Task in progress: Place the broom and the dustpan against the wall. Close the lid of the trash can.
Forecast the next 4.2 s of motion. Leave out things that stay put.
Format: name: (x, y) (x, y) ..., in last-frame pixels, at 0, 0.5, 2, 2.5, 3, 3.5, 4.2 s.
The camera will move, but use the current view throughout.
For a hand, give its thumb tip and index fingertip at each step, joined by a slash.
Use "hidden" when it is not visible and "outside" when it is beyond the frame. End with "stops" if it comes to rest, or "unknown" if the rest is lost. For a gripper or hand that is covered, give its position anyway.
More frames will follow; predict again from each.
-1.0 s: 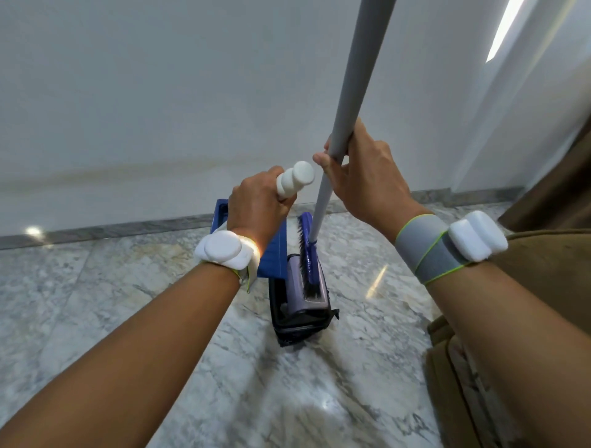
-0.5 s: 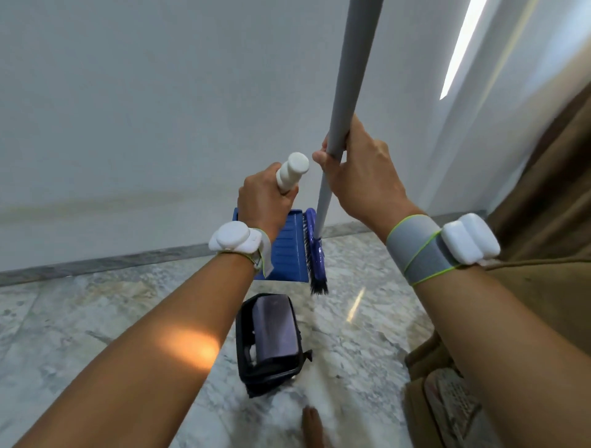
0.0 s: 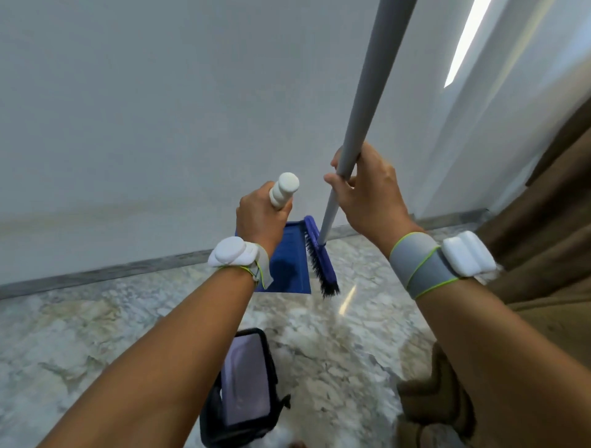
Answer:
blue broom with gray handle: (333, 201) (342, 173) (310, 207) (307, 198) (323, 189) stops
blue dustpan with white handle: (288, 259) (301, 250) (301, 267) stops
left hand: (288, 195)/(279, 204) (311, 179)/(305, 186) (290, 201)/(282, 207) (274, 188)/(276, 190) (215, 216)/(221, 216) (171, 306)/(179, 301) (208, 366)/(213, 359)
right hand: (328, 175)/(335, 163) (342, 160)/(341, 148) (311, 196)/(310, 189) (310, 185)/(311, 176) (269, 222)/(269, 211) (243, 306)/(244, 291) (242, 370)/(244, 355)

